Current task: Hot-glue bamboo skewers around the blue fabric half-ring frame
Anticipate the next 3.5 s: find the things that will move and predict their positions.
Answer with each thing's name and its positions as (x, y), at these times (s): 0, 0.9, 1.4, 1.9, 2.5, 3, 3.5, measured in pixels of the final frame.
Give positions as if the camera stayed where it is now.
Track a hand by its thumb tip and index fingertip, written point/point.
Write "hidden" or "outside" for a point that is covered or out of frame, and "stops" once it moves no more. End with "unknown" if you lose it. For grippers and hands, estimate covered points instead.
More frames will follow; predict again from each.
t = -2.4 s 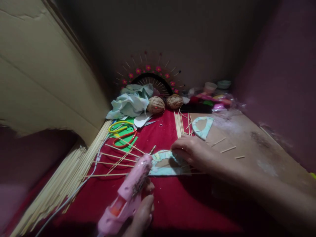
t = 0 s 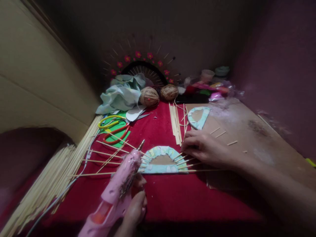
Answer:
pink hot glue gun: (117, 192) (116, 190) (116, 190) (137, 189) (161, 176) (160, 177) (157, 181)
bamboo skewer: (197, 144) (197, 140) (198, 142) (201, 138) (209, 134) stops
left hand: (142, 184)/(140, 197) (141, 175)/(141, 196) (145, 179)/(141, 199) (154, 196)/(156, 170) (176, 186)/(177, 160) (176, 187)/(178, 160) (170, 192)/(172, 162)
right hand: (185, 149)/(183, 155) (186, 149)/(186, 153) (187, 150)/(185, 155) (189, 145)/(189, 149) (195, 140)/(194, 144) (195, 141)/(193, 146) (194, 142)/(193, 147)

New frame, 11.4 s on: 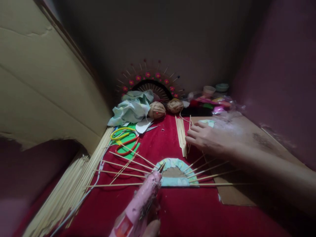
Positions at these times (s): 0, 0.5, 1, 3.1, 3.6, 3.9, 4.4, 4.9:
pink hot glue gun: hidden (142, 205) hidden hidden (170, 186) (170, 185) (167, 189) (165, 194)
bamboo skewer: (212, 134) (222, 125) (218, 133) (228, 132) (226, 135) (225, 135) (224, 135) (216, 138)
right hand: (190, 139)/(191, 143) (206, 130)/(197, 133) (200, 138)/(195, 142) (204, 130)/(205, 131) (202, 132)/(204, 136) (201, 134)/(203, 137) (202, 135)/(204, 140) (197, 144)/(196, 150)

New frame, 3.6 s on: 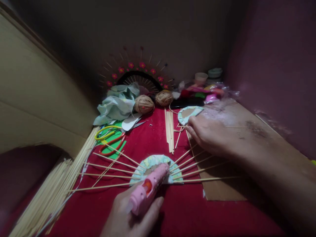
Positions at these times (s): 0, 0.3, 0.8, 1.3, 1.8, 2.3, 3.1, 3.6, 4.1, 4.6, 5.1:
pink hot glue gun: (149, 188) (149, 186) (147, 190) (145, 196) (144, 196) (142, 196) (140, 201) (140, 200) (140, 198) (142, 191) (143, 192)
bamboo skewer: (213, 127) (213, 128) (211, 127) (202, 131) (190, 149) (190, 146) (190, 147) (191, 148) stops
left hand: (162, 197)/(163, 170) (162, 194)/(164, 169) (158, 198)/(159, 170) (155, 206)/(156, 175) unknown
right hand: (187, 126)/(191, 129) (187, 128)/(190, 130) (189, 129)/(191, 133) (182, 139)/(182, 145) (174, 153)/(175, 161) (178, 150)/(179, 158) (177, 153)/(178, 160) stops

